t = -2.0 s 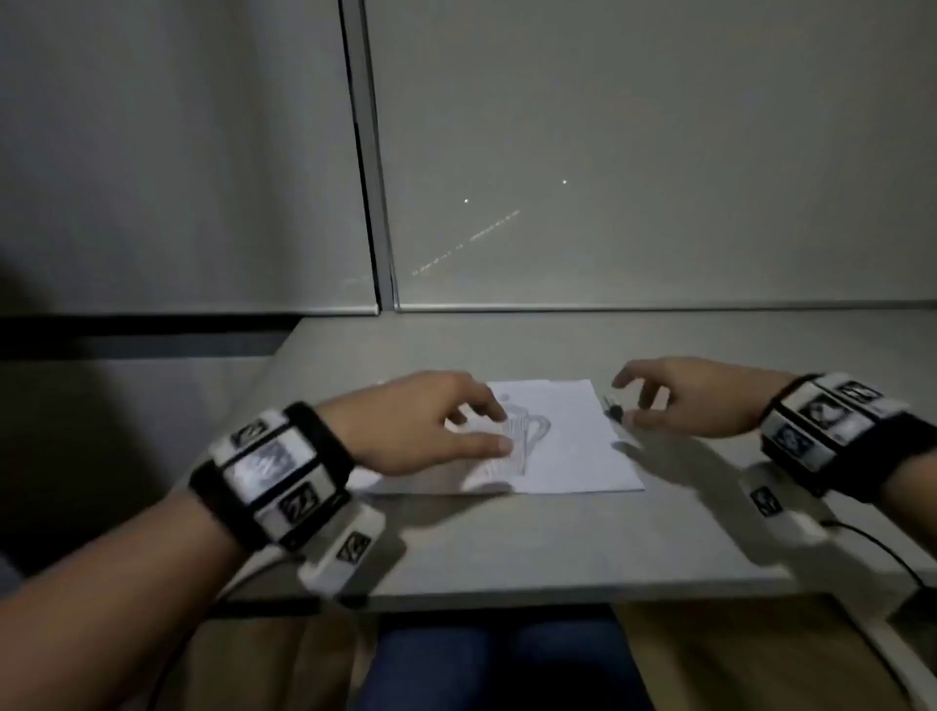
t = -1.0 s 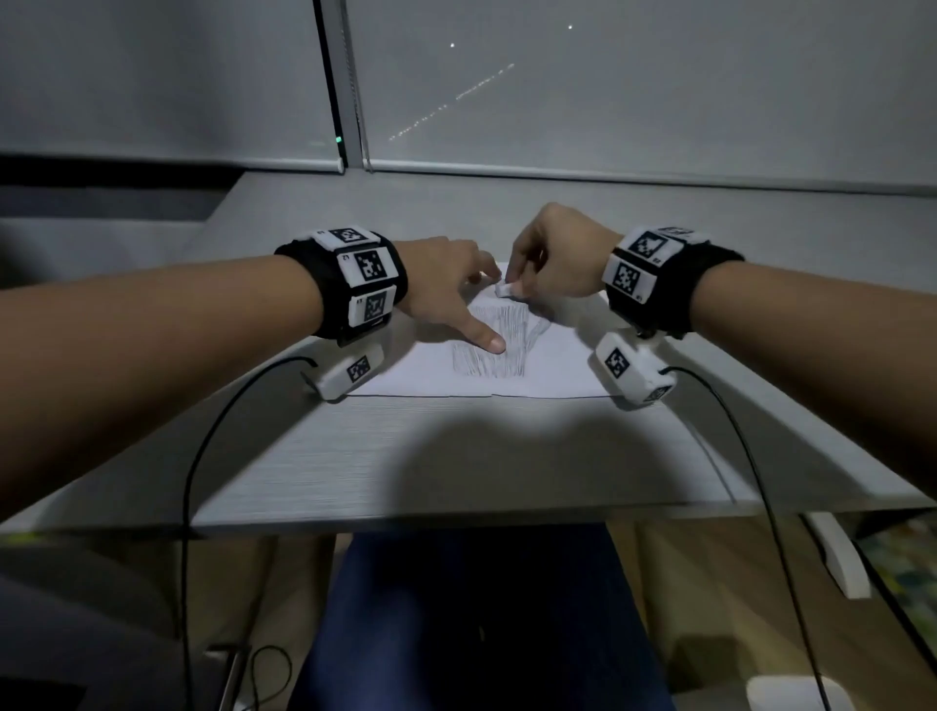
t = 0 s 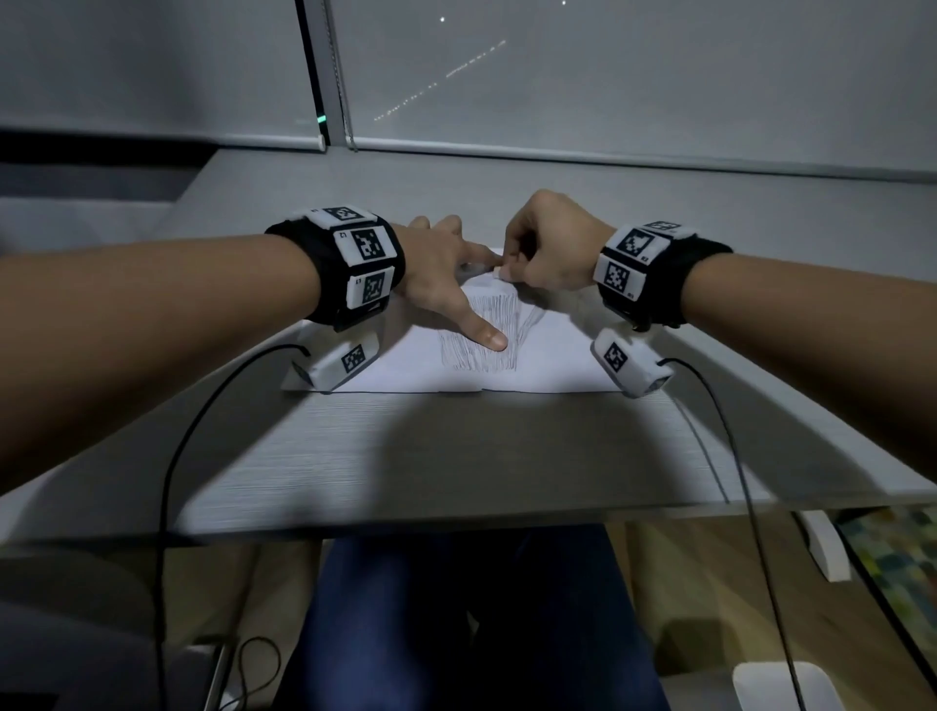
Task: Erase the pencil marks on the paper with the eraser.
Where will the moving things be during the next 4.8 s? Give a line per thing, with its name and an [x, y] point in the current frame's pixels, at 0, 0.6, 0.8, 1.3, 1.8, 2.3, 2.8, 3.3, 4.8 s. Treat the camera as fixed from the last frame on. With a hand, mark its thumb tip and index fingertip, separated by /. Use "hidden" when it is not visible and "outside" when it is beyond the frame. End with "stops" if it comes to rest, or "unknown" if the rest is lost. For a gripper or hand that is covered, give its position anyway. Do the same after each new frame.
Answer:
white paper sheet with pencil drawing: [477, 323] [477, 323] [477, 323] [477, 323] [477, 323] [477, 323] [476, 324] [426, 341] [430, 346]
small white eraser: [499, 271] [498, 281] [505, 273] [511, 272] [515, 283] [513, 306] [514, 315] [508, 273] [487, 272]
left hand: [511, 346]/[501, 264] [514, 347]/[503, 260] [516, 347]/[509, 259] [507, 341]/[509, 249] [507, 344]/[515, 249] [500, 344]/[510, 250] [505, 345]/[508, 253] [489, 335]/[490, 245] [488, 339]/[493, 273]
right hand: [507, 269]/[514, 273] [508, 279]/[515, 286] [510, 275]/[521, 277] [516, 273]/[529, 274] [521, 283]/[533, 287] [520, 305]/[532, 306] [520, 318]/[532, 317] [512, 268]/[522, 269] [493, 275]/[502, 276]

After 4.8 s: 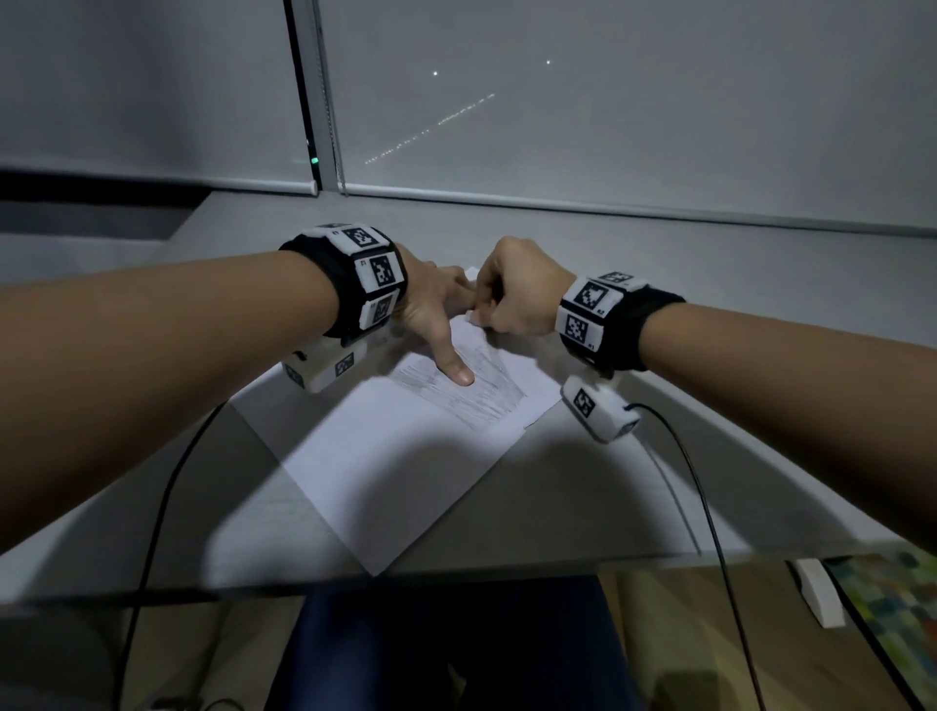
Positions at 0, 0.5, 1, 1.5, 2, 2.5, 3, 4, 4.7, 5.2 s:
white paper sheet with pencil drawing: [414, 388] [413, 384] [402, 407] [405, 406] [406, 405] [406, 406] [405, 406] [406, 404] [449, 364] [465, 372]
small white eraser: [473, 315] [487, 312] [462, 313] [454, 315] [453, 311] [455, 335] [463, 346] [474, 336] [508, 335] [486, 320]
left hand: [473, 382]/[478, 315] [478, 391]/[489, 299] [462, 391]/[466, 312] [461, 385]/[465, 304] [457, 382]/[459, 301] [458, 388]/[471, 310] [460, 389]/[478, 312] [461, 393]/[483, 307] [446, 357]/[433, 305] [493, 379]/[457, 308]
right hand: [478, 318]/[487, 319] [496, 309]/[502, 315] [476, 310]/[477, 311] [463, 313]/[469, 318] [466, 309]/[469, 316] [468, 332]/[474, 337] [474, 343]/[481, 345] [494, 340]/[495, 340] [508, 335]/[521, 332] [493, 317]/[504, 322]

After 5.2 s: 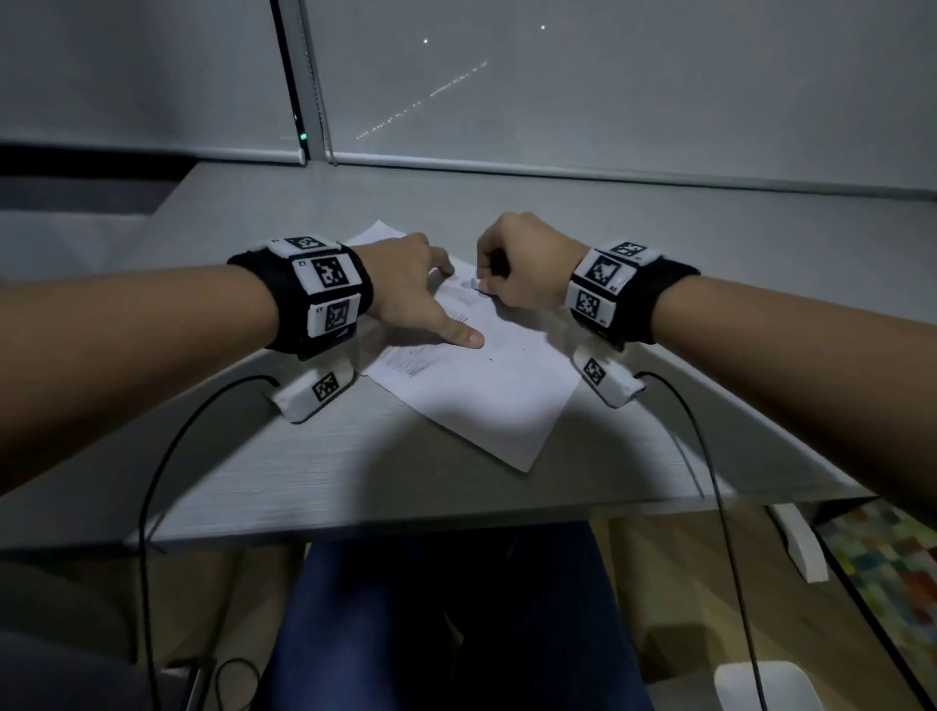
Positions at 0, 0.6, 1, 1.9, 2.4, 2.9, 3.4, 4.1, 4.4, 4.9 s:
white paper sheet with pencil drawing: [457, 336] [444, 338] [446, 337] [443, 338] [444, 339] [439, 334] [401, 305] stops
small white eraser: [477, 284] [459, 295] [449, 276] [449, 283] [461, 299] [466, 286] [467, 285] [465, 275] [460, 287] [466, 275]
left hand: [483, 340]/[448, 274] [487, 347]/[460, 262] [484, 344]/[452, 267] [480, 347]/[458, 267] [480, 348]/[461, 258] [452, 345]/[442, 261] [490, 340]/[470, 267] [483, 344]/[468, 269] [486, 348]/[471, 275] [482, 347]/[471, 266]
right hand: [484, 281]/[495, 286] [469, 289]/[475, 295] [462, 272]/[467, 280] [459, 280]/[466, 285] [469, 295]/[479, 297] [473, 283]/[482, 284] [476, 281]/[484, 284] [476, 272]/[480, 281] [473, 282]/[478, 289] [476, 274]/[483, 279]

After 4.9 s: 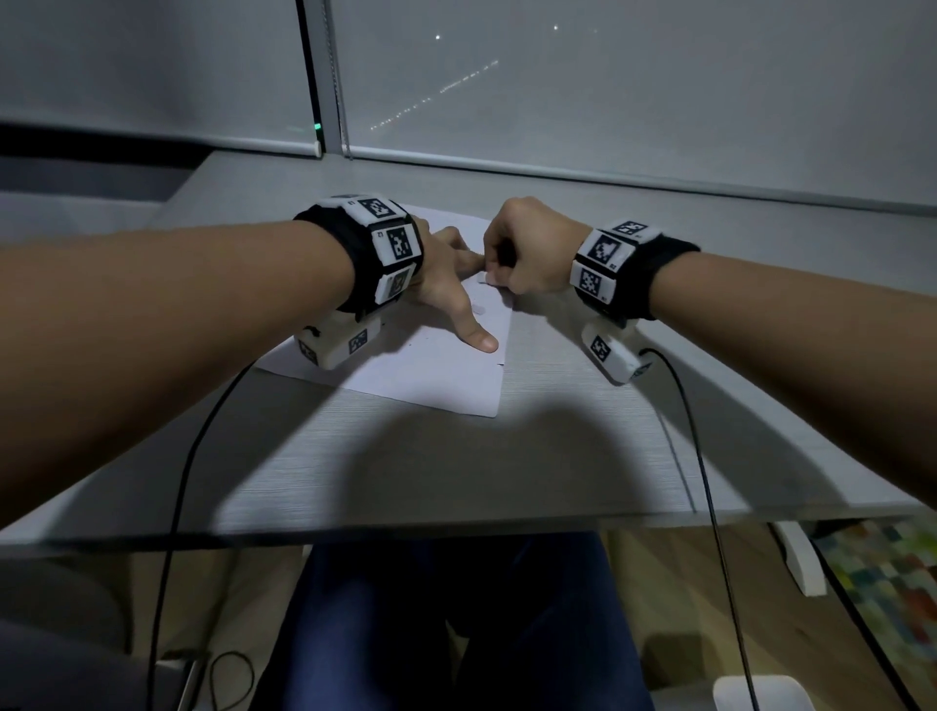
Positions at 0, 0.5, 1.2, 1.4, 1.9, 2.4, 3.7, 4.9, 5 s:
white paper sheet with pencil drawing: [420, 308] [419, 306] [421, 307] [421, 308] [423, 308] [416, 305] [415, 320] [393, 331] [399, 336]
small white eraser: [483, 277] [485, 266] [483, 267] [473, 285] [481, 291] [484, 306] [471, 314] [500, 297] [491, 288]
left hand: [498, 350]/[488, 267] [498, 349]/[485, 259] [499, 347]/[485, 256] [499, 350]/[478, 271] [497, 349]/[487, 256] [499, 345]/[490, 264] [497, 370]/[488, 286] [456, 340]/[450, 252] [463, 348]/[459, 265]
right hand: [493, 276]/[500, 281] [495, 264]/[502, 273] [496, 263]/[501, 272] [486, 281]/[492, 284] [493, 287]/[501, 292] [488, 305]/[501, 307] [482, 309]/[491, 315] [499, 295]/[513, 294] [492, 289]/[507, 287]

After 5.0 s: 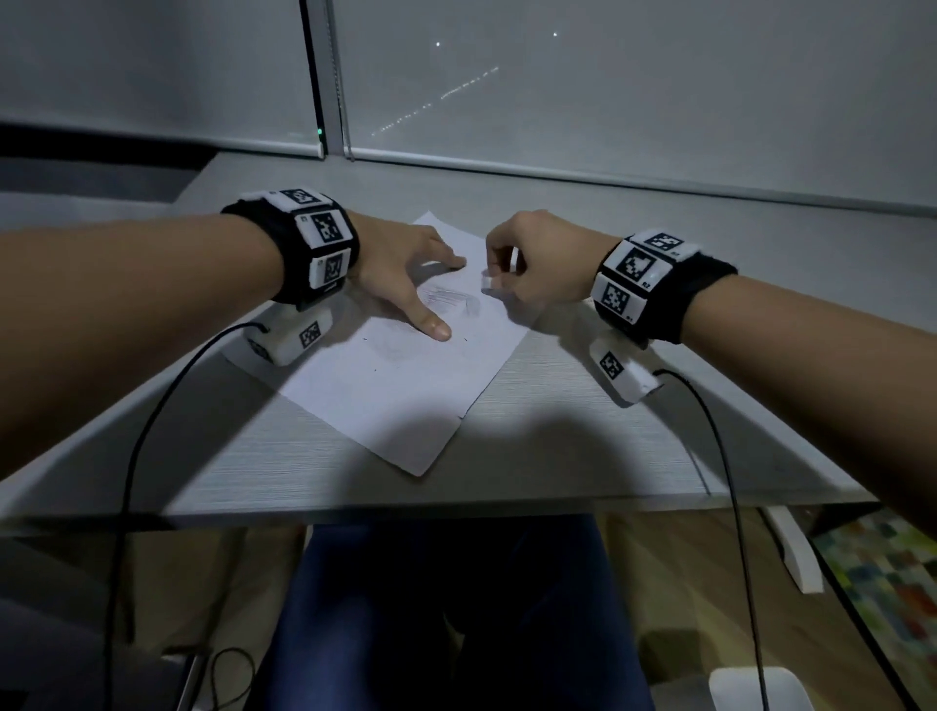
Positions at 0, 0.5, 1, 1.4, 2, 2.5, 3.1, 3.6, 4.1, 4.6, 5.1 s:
small white eraser: [488, 281] [461, 309] [457, 304] [456, 313] [475, 291] [477, 306] [482, 308] [476, 314] [461, 319] [457, 316] [450, 309]
left hand: [460, 339]/[456, 260] [456, 350]/[471, 282] [459, 350]/[466, 278] [454, 346]/[469, 281] [454, 344]/[478, 260] [455, 345]/[485, 269] [467, 353]/[491, 273] [487, 364]/[474, 300] [486, 362]/[467, 310] [482, 362]/[464, 312] [473, 361]/[456, 298]
right hand: [488, 283]/[503, 281] [468, 303]/[476, 307] [465, 296]/[473, 301] [469, 306]/[475, 311] [483, 289]/[490, 292] [486, 304]/[494, 307] [489, 304]/[501, 306] [486, 309]/[494, 313] [475, 313]/[485, 319] [469, 308]/[479, 315] [463, 303]/[469, 309]

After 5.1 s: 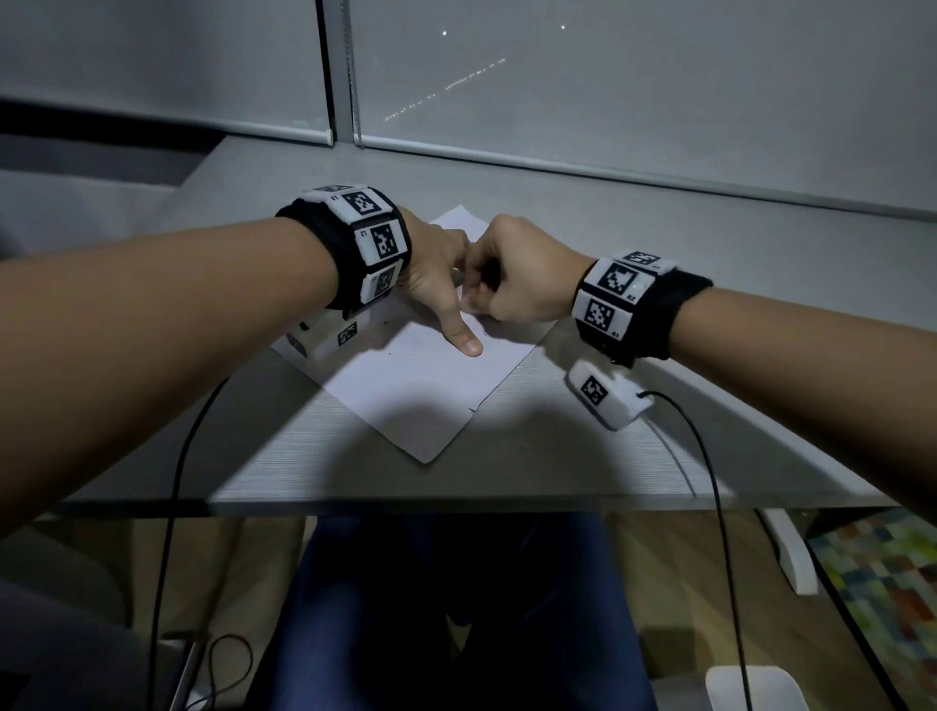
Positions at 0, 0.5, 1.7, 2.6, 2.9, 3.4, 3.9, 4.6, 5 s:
white paper sheet with pencil drawing: [426, 323] [448, 337] [445, 335] [443, 334] [445, 334] [446, 334] [445, 334] [455, 323] [454, 324]
small white eraser: [463, 302] [519, 284] [480, 301] [466, 314] [474, 292] [475, 290] [482, 303] [494, 294] [493, 291]
left hand: [486, 355]/[468, 292] [482, 311]/[444, 284] [474, 354]/[476, 292] [472, 356]/[471, 298] [473, 356]/[480, 275] [475, 355]/[484, 274] [477, 356]/[491, 273] [503, 357]/[498, 276] [499, 355]/[498, 268]
right hand: [476, 296]/[481, 303] [519, 281]/[537, 285] [487, 294]/[496, 301] [477, 308]/[490, 314] [488, 291]/[498, 296] [487, 288]/[496, 293] [492, 301]/[501, 305] [504, 291]/[514, 299] [501, 290]/[511, 296]

